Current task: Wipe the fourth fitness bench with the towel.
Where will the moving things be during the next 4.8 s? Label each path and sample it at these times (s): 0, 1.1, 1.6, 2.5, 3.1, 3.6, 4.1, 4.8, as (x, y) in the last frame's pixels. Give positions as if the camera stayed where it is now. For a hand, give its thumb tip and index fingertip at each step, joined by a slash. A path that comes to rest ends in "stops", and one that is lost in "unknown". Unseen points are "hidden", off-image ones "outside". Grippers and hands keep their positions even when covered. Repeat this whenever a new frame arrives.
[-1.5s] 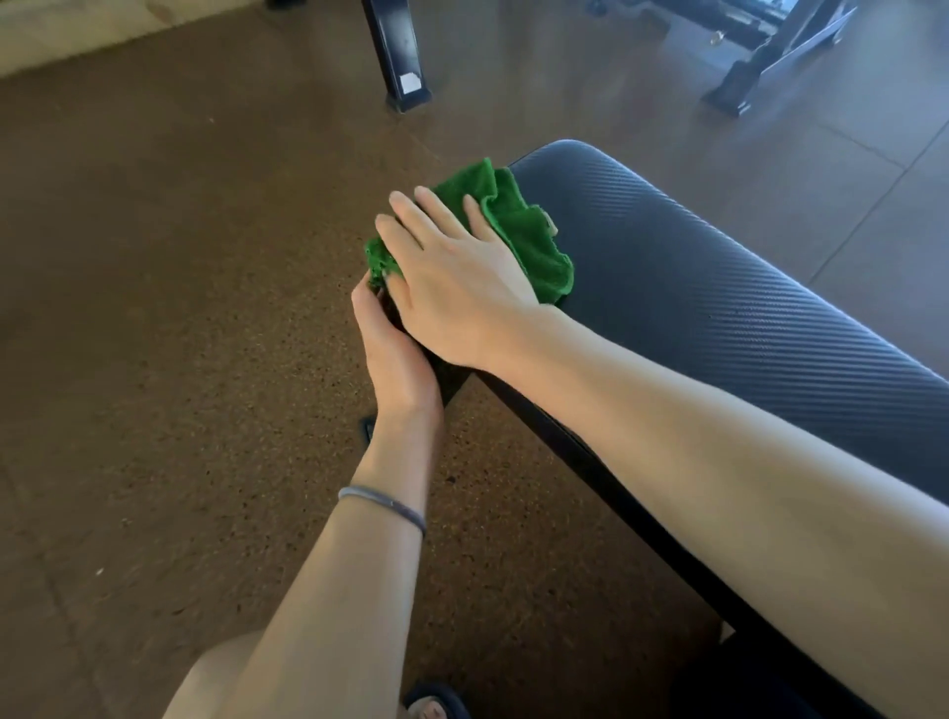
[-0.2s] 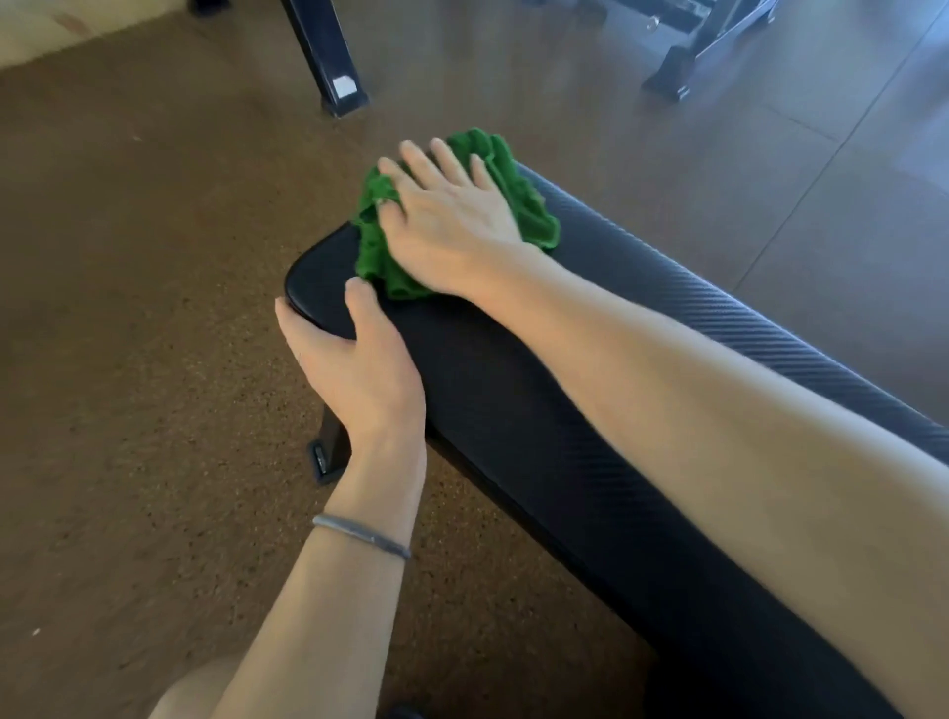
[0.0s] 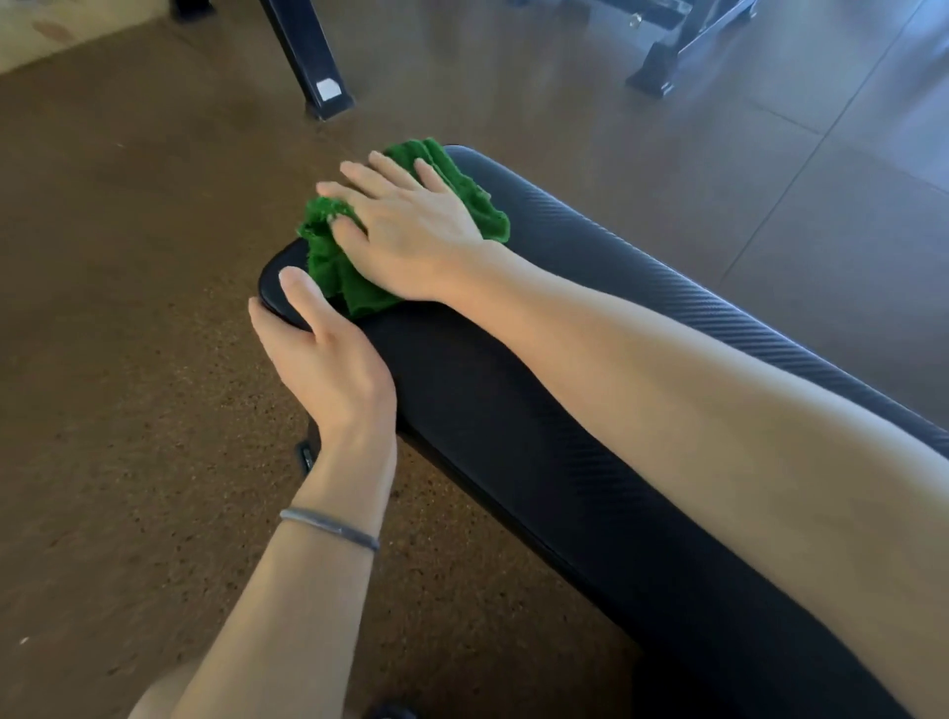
green towel: (403, 219) (687, 328) (583, 263) (355, 319) (354, 314) (303, 265) (460, 169) (363, 211)
left hand: (281, 277)/(241, 298) (392, 327)/(290, 341) (395, 323)/(298, 337) (202, 338)/(268, 309) (194, 350)/(264, 322) (212, 328)/(265, 319) (277, 294)/(261, 306) (205, 300)/(271, 298)
right hand: (342, 211)/(329, 177) (714, 319)/(709, 279) (555, 247)/(593, 207) (361, 415)/(301, 360) (365, 390)/(313, 346) (228, 252)/(284, 287) (482, 154)/(497, 155) (301, 210)/(342, 189)

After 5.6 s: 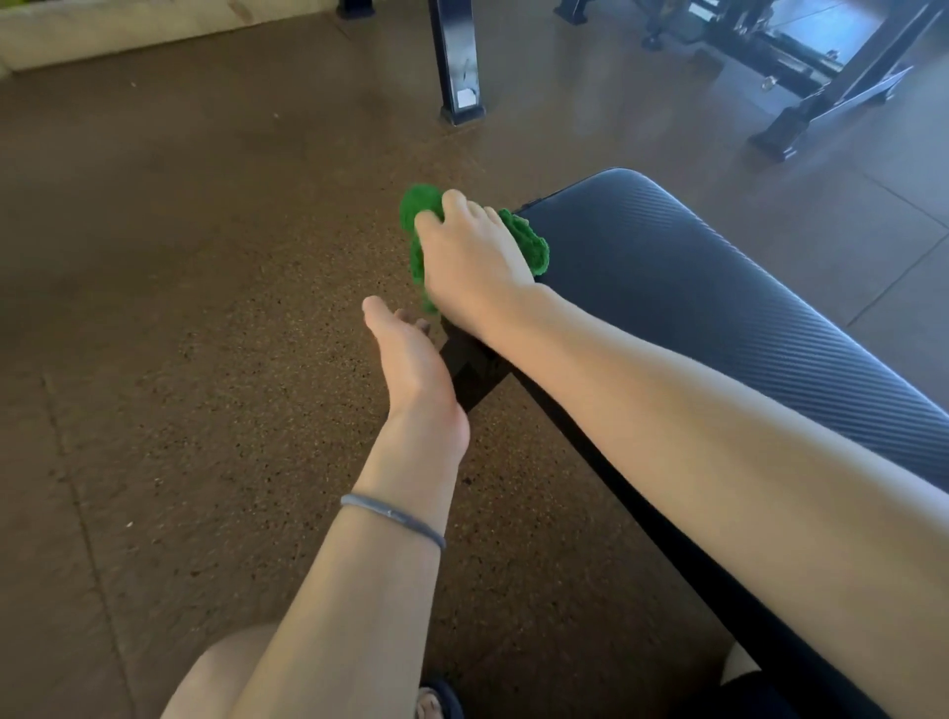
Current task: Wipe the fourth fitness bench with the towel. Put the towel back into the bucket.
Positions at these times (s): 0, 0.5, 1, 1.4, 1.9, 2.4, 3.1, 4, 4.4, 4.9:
green towel: (467, 242) (598, 369) hidden hidden hidden hidden hidden hidden hidden hidden
left hand: (372, 297)/(406, 303) (526, 347)/(478, 329) unknown
right hand: (435, 247)/(430, 231) (613, 229)/(537, 314) unknown

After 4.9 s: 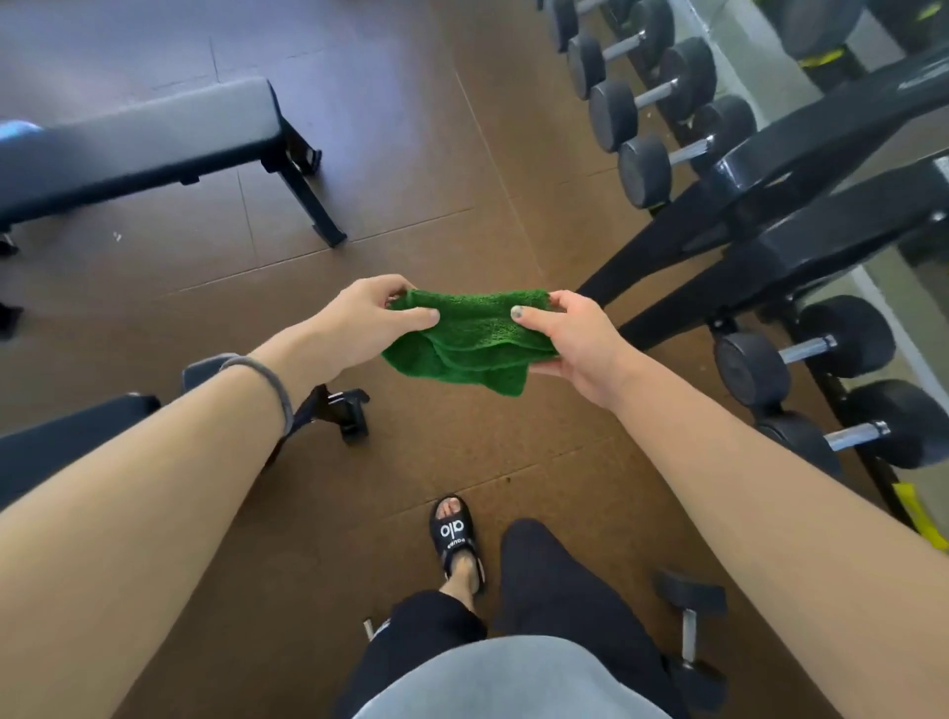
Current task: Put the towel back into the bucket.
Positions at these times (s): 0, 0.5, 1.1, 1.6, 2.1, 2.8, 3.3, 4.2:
green towel: (472, 338) (430, 137) outside outside outside outside outside outside
left hand: (435, 303)/(430, 304) (409, 129)/(395, 114) outside outside outside outside outside outside
right hand: (513, 306)/(516, 304) (456, 128)/(450, 133) outside outside outside outside outside outside

